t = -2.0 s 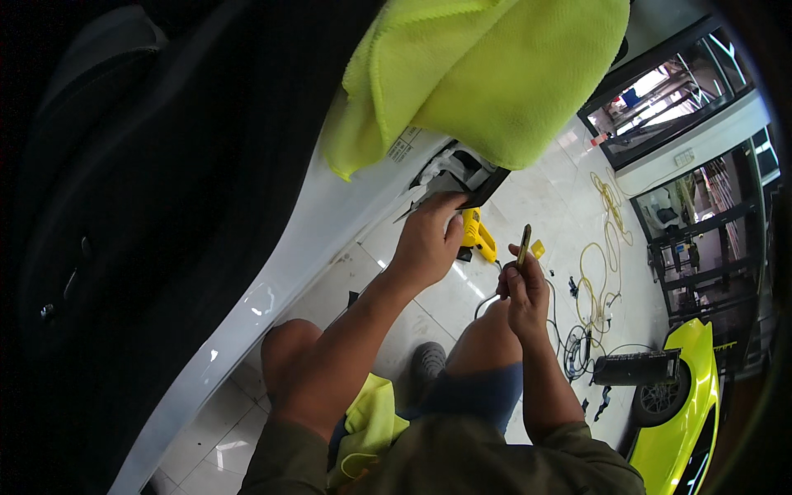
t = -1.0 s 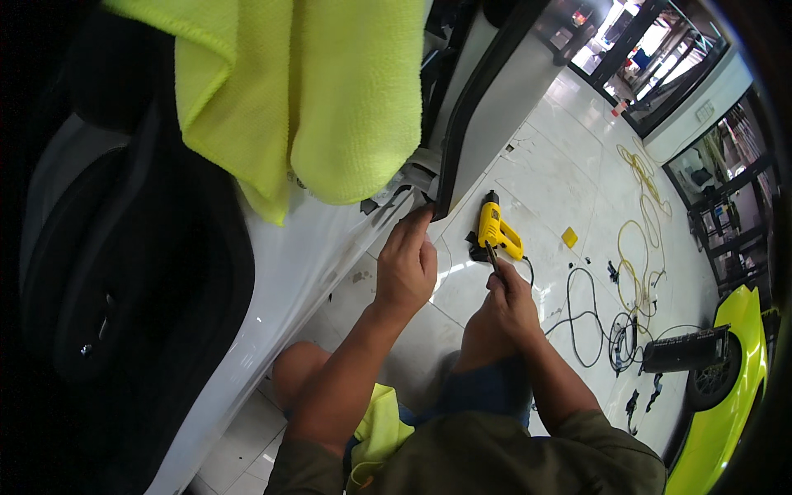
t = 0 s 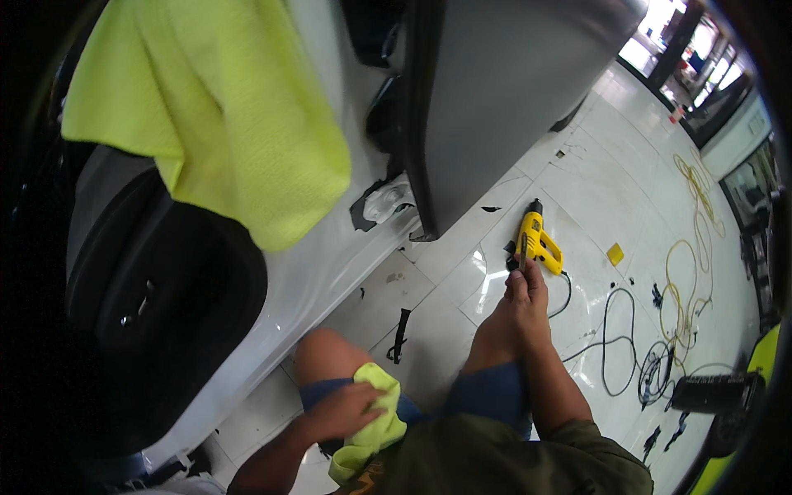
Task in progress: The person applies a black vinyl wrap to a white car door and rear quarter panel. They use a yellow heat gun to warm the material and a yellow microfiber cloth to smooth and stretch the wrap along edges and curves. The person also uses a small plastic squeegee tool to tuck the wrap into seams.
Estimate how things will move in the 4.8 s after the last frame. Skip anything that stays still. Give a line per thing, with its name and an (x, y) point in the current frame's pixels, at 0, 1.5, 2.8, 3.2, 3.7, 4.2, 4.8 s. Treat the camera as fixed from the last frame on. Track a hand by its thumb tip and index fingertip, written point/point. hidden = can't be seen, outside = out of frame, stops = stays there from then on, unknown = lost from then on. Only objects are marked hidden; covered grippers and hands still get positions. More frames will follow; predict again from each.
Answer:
yellow microfiber cloth: (374, 415) (371, 406) (345, 440) hidden hidden hidden hidden
slim utility knife: (523, 254) (554, 253) (491, 282) (662, 268) (724, 332) (755, 174) hidden
dark-wrapped rear car door: (501, 93) (490, 120) (512, 8) stops
left hand: (385, 407)/(382, 390) (419, 243)/(417, 231) (336, 445)/(329, 421) unknown
right hand: (517, 273)/(516, 259) (543, 276)/(544, 259) (491, 296)/(488, 289) (654, 298)/(646, 286) (721, 348)/(717, 341) (755, 173)/(749, 177) unknown

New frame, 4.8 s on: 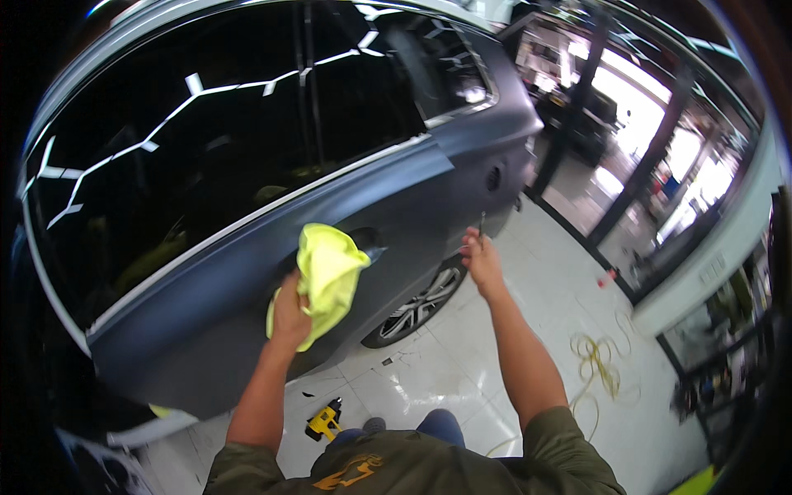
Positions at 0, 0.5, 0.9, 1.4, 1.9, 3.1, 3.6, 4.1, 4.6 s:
yellow microfiber cloth: (324, 278) (446, 490) (532, 428) outside outside outside outside (452, 486) (478, 481)
slim utility knife: (481, 226) (477, 171) (605, 302) hidden hidden hidden hidden (451, 347) hidden
dark-wrapped rear car door: (260, 266) (299, 278) (368, 330) (246, 483) outside outside outside stops
left hand: (310, 298)/(307, 273) (423, 476)/(400, 472) (528, 428)/(492, 437) outside unknown
right hand: (472, 238)/(468, 233) (460, 179)/(452, 180) (550, 298)/(532, 301) (559, 458)/(540, 463) (591, 377)/(585, 380) (522, 387)/(520, 377) (493, 375)/(478, 369) (463, 335)/(459, 339) (410, 441)/(404, 441)

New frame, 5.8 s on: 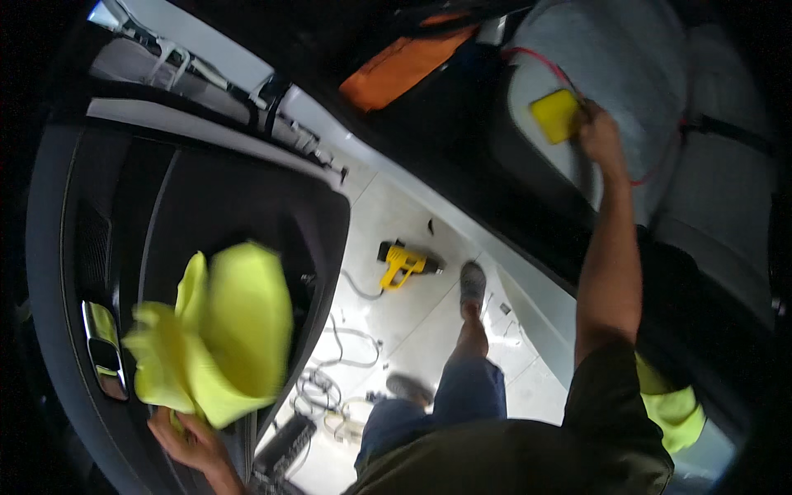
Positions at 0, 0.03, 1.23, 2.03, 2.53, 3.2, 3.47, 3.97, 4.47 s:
yellow heat gun: (406, 262) (406, 262) (406, 273) (405, 172) (393, 177) (424, 152) (401, 205) (402, 237) (339, 304)
yellow microfiber cloth: (217, 334) (179, 346) (230, 372) (258, 348) (246, 372) stops
slim utility knife: (577, 99) (565, 101) hidden (611, 97) stops
black vinyl scrap: (385, 251) (385, 251) (386, 273) (404, 258) (364, 264) (402, 433) outside (554, 482) hidden
left hand: (181, 411)/(169, 399) (179, 410)/(164, 399) (232, 401)/(212, 387) (235, 392)/(220, 384) (405, 315)/(332, 248) (408, 441)/(403, 433) outside (557, 484)/(557, 481) (441, 472)/(438, 466)
right hand: (585, 114)/(588, 100) (581, 113)/(585, 100) (402, 287)/(407, 287) (422, 260)/(426, 227) (431, 261)/(426, 231) (434, 187)/(433, 178) (402, 246)/(409, 230) (376, 292)/(383, 270) (354, 362)/(365, 326)

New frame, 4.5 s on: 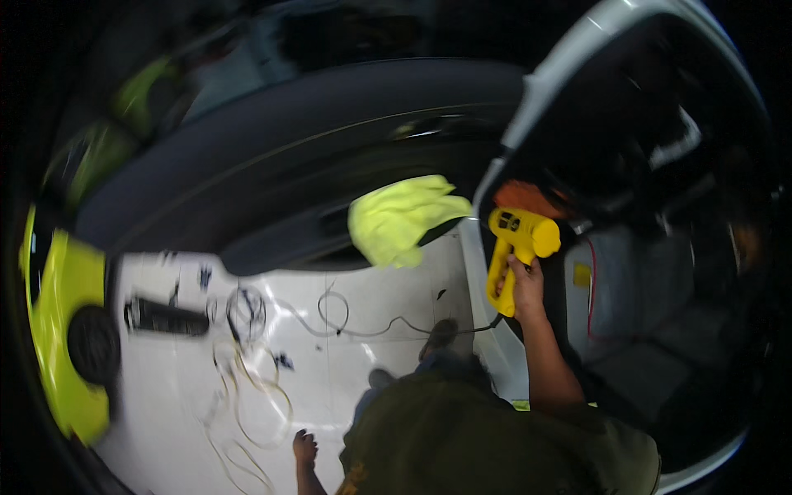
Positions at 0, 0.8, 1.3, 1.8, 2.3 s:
yellow heat gun: (520, 240) (557, 184) (543, 173) (533, 210) (528, 189)
dark-wrapped rear car door: (322, 167) (322, 167) (305, 137) (299, 172) (309, 169)
left hand: (312, 436)/(309, 432) (562, 75)/(564, 73) (551, 64)/(548, 56) (513, 104)/(535, 97) (513, 99)/(529, 85)
right hand: (511, 256)/(514, 254) (550, 200)/(547, 199) (535, 189)/(537, 186) (527, 225)/(524, 226) (521, 203)/(519, 205)

